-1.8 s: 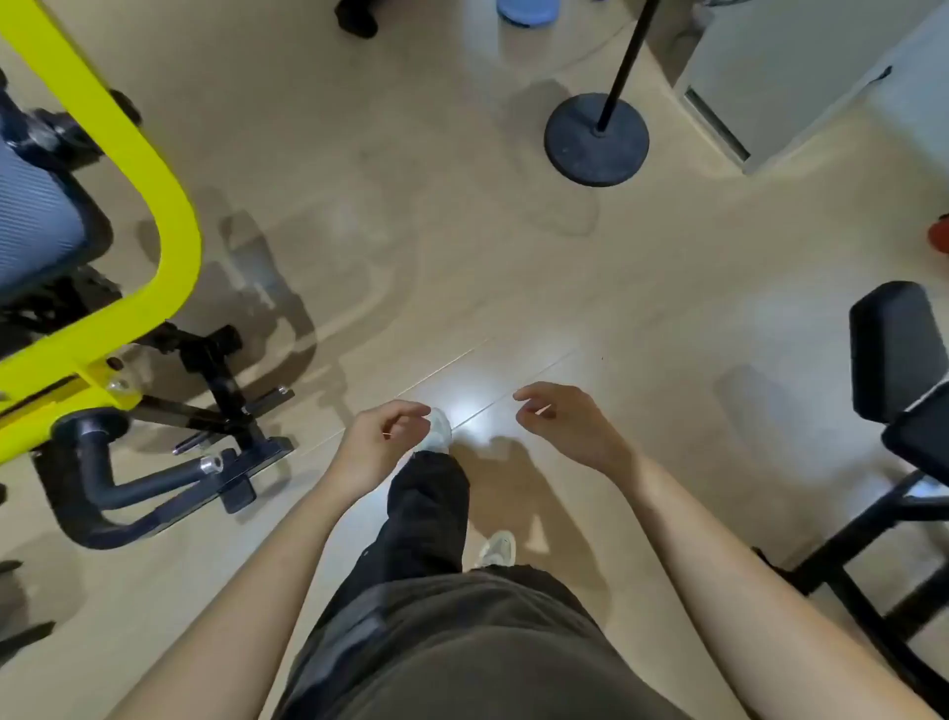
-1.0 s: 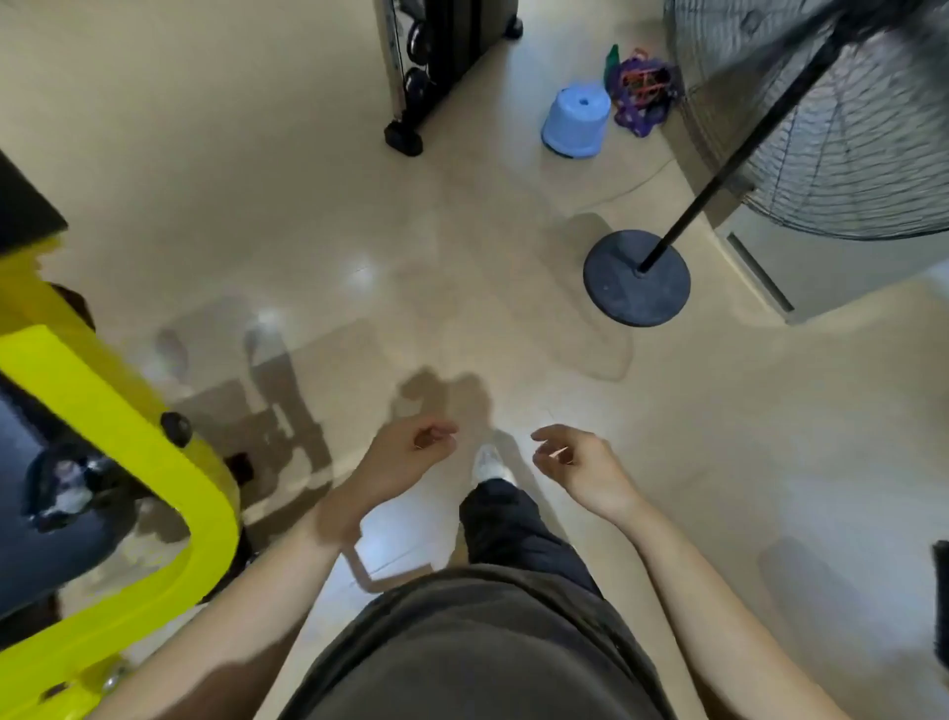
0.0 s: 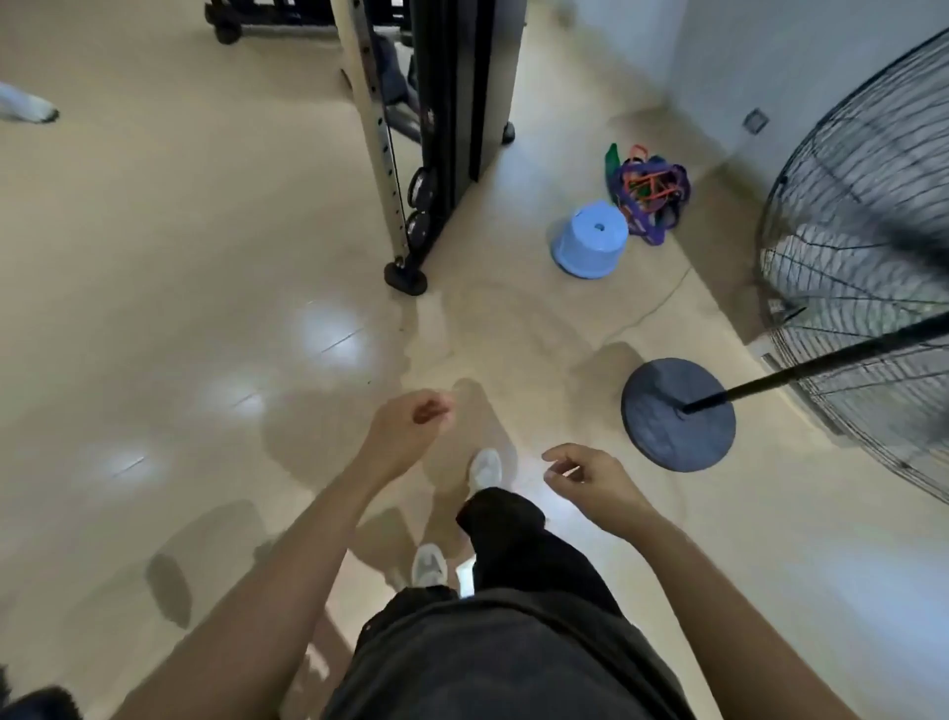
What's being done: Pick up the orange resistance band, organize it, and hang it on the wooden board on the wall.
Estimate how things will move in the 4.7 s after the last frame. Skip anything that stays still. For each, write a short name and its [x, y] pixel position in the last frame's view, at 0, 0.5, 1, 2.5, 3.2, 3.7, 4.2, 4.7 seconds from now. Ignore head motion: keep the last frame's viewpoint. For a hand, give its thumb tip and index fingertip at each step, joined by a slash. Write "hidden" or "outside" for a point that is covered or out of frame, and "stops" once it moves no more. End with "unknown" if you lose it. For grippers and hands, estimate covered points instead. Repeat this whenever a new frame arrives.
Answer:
orange resistance band: [645, 184] [645, 184] [645, 184] [645, 184] [648, 187] [650, 194] [691, 136] [753, 68]
left hand: [447, 419]/[454, 412] [462, 237]/[467, 234] [497, 91]/[502, 90] [741, 8]/[746, 9] [656, 167]/[655, 172] [658, 170]/[661, 170] [710, 104]/[712, 103] [765, 13]/[766, 13]
right hand: [550, 475]/[543, 462] [554, 232]/[551, 232] [565, 104]/[564, 102] [786, 37]/[782, 38] [668, 181]/[675, 187] [673, 186]/[674, 183] [727, 102]/[729, 99] [790, 16]/[792, 11]

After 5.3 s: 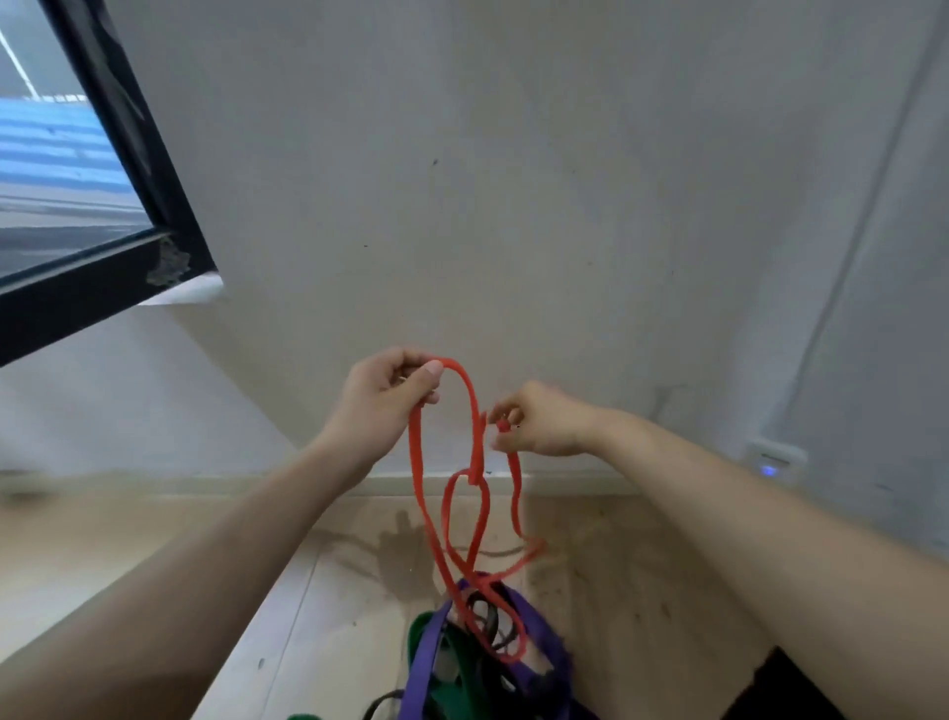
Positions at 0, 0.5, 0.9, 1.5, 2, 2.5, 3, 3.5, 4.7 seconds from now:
orange resistance band: [472, 482] [482, 470] [471, 459] [486, 442] [494, 440] [516, 439] [505, 485] [485, 445] [514, 404]
left hand: [433, 364]/[441, 367] [425, 325]/[440, 327] [381, 297]/[404, 300] [298, 330]/[323, 335] [288, 327]/[317, 329] [346, 382]/[350, 365] [484, 451]/[482, 435] [413, 367]/[420, 370] [441, 402]/[444, 390]
right hand: [487, 444]/[488, 424] [452, 439]/[448, 423] [441, 445]/[444, 451] [470, 407]/[469, 408] [459, 443]/[450, 435] [486, 408]/[482, 410] [474, 449]/[479, 428] [488, 486]/[489, 478] [517, 401]/[518, 400]

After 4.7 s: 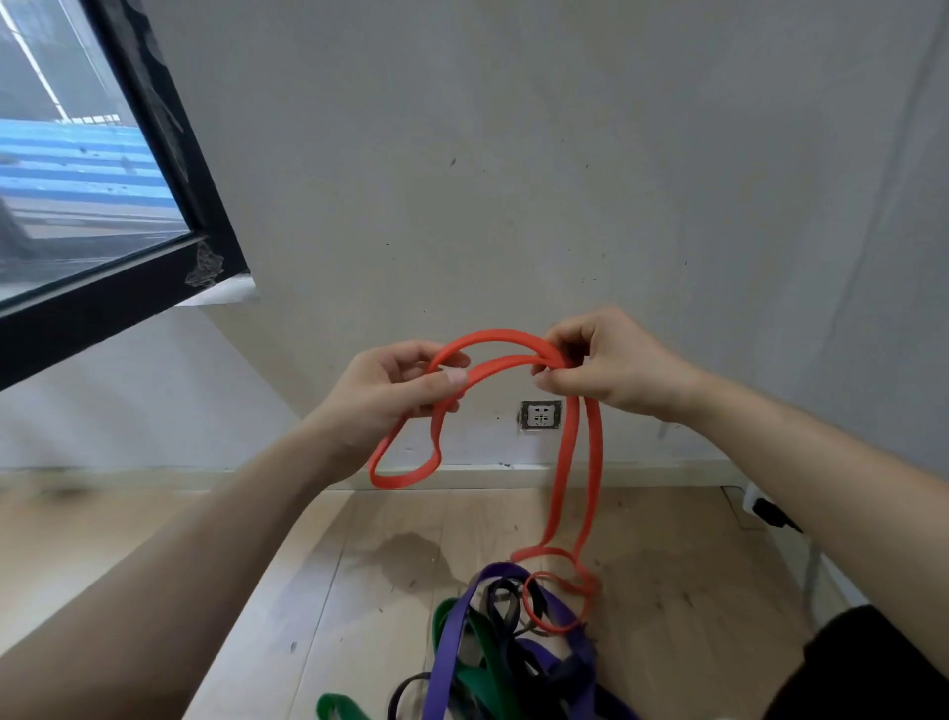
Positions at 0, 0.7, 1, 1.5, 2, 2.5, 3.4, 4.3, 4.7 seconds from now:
orange resistance band: [534, 386] [515, 444] [508, 446] [485, 364] [502, 334] [510, 388] [494, 352] [480, 348] [496, 390]
left hand: [468, 379]/[469, 369] [511, 417]/[508, 386] [499, 403]/[496, 393] [366, 311]/[371, 309] [448, 394]/[444, 381] [486, 356]/[486, 356] [474, 364]/[471, 359] [437, 336]/[439, 333] [501, 356]/[500, 351]
right hand: [538, 380]/[539, 379] [494, 419]/[513, 412] [508, 423]/[514, 416] [540, 411]/[544, 409] [543, 325]/[530, 324] [526, 423]/[529, 422] [533, 327]/[515, 320] [536, 364]/[529, 352] [516, 388]/[509, 366]

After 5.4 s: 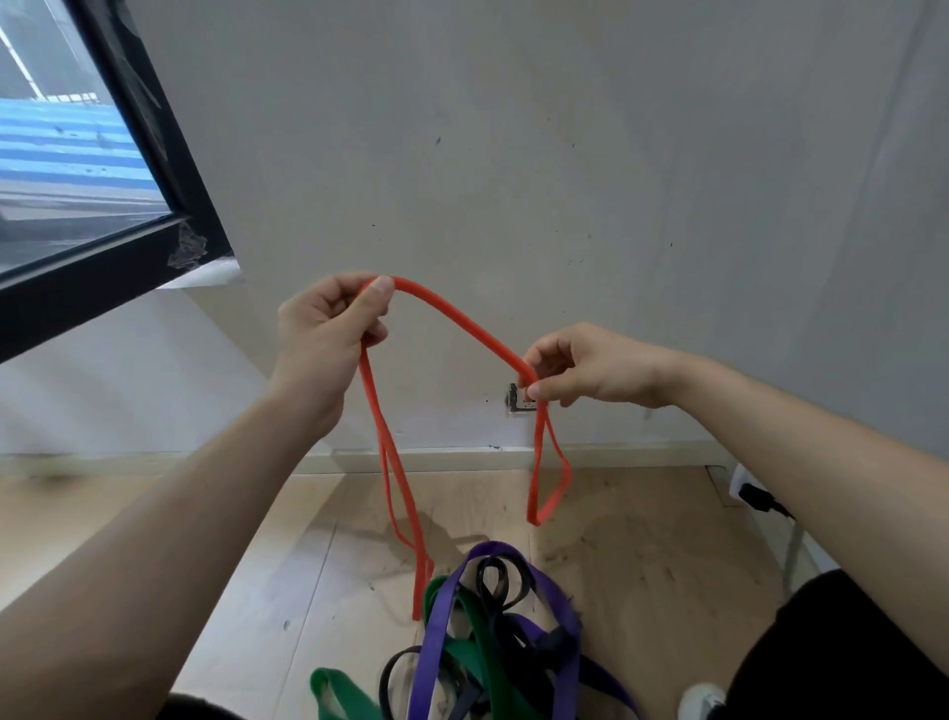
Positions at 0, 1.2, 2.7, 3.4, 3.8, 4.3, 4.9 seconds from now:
orange resistance band: [423, 334] [430, 403] [423, 416] [430, 447] [404, 441] [409, 423] [425, 436]
left hand: [383, 282]/[389, 285] [442, 306]/[443, 302] [431, 323]/[432, 327] [468, 330]/[468, 323] [432, 299]/[430, 298] [425, 299]/[427, 302] [450, 317]/[452, 313]
right hand: [530, 395]/[524, 390] [520, 421]/[503, 414] [528, 345]/[514, 355] [511, 380]/[500, 366] [534, 354]/[540, 346] [563, 306]/[544, 291] [549, 357]/[524, 311]

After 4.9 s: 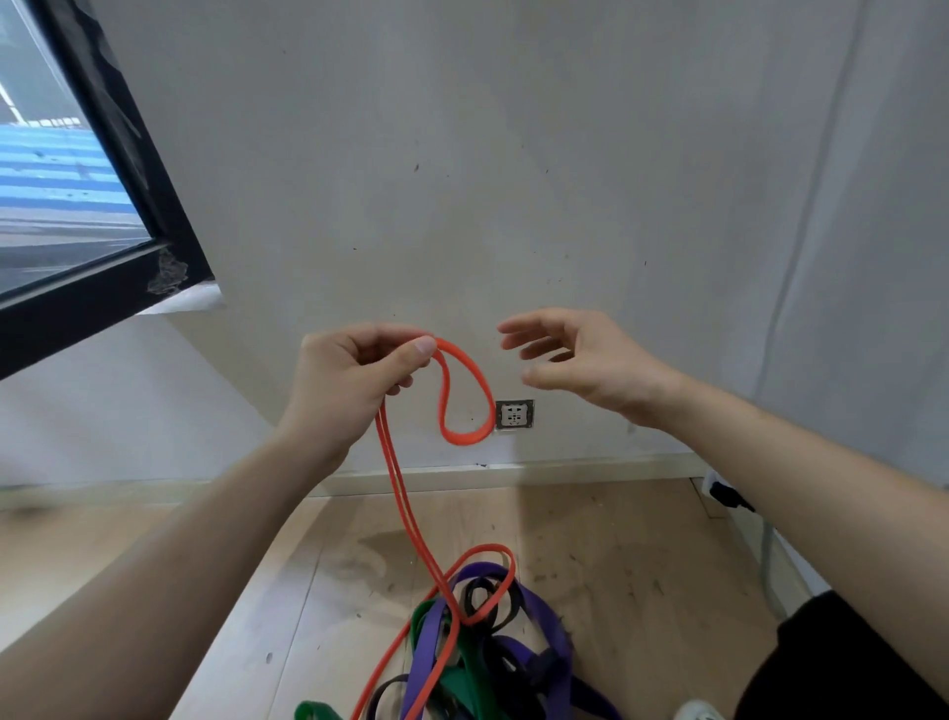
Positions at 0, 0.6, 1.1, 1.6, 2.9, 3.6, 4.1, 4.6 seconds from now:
orange resistance band: [403, 460] [451, 440] [446, 384] [415, 363] [462, 296] [483, 408] [504, 386] [507, 453]
left hand: [426, 341]/[429, 337] [465, 421]/[469, 411] [432, 387]/[435, 382] [407, 301]/[418, 299] [410, 323]/[412, 312] [475, 343]/[477, 318] [454, 343]/[453, 326] [489, 368]/[489, 342]
right hand: [526, 378]/[500, 333] [512, 301]/[500, 303] [615, 273]/[603, 281] [533, 421]/[519, 418] [605, 266]/[594, 275] [489, 340]/[482, 333] [528, 289]/[528, 282] [510, 355]/[503, 344]

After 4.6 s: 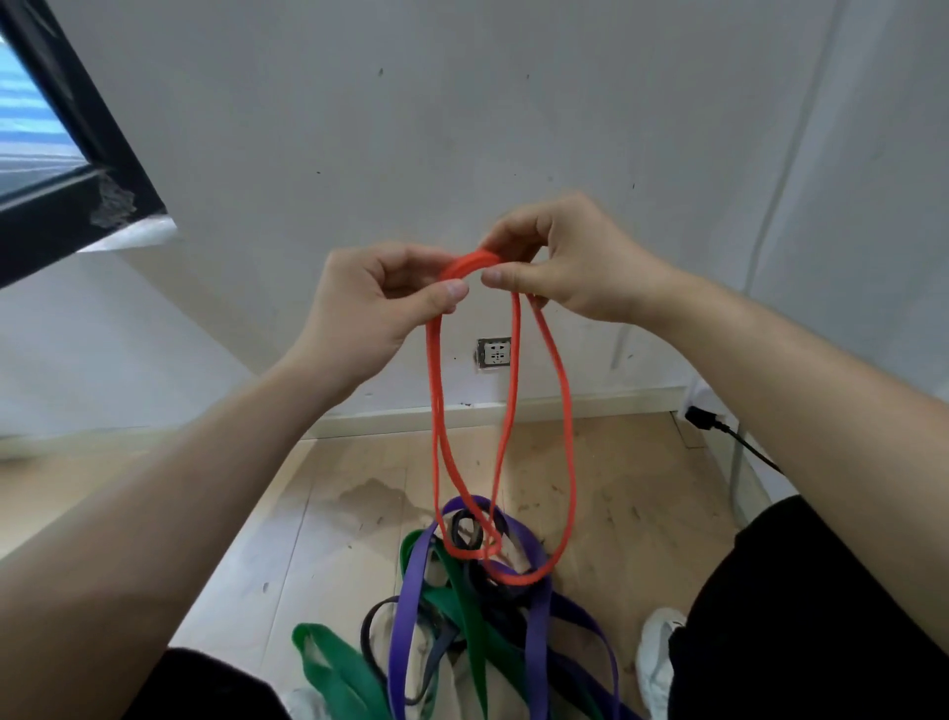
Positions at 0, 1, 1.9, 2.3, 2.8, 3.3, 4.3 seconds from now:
orange resistance band: [482, 379] [501, 356] [464, 340] [430, 389] [461, 333] [482, 272] outside
left hand: [460, 289]/[461, 262] [525, 348]/[537, 346] [446, 335]/[452, 329] [450, 346]/[466, 340] [462, 349]/[463, 332] [435, 278]/[434, 248] outside
right hand: [483, 275]/[476, 264] [530, 173]/[523, 158] [623, 330]/[617, 332] [460, 371]/[446, 334] [474, 276]/[473, 287] [530, 286]/[521, 268] outside

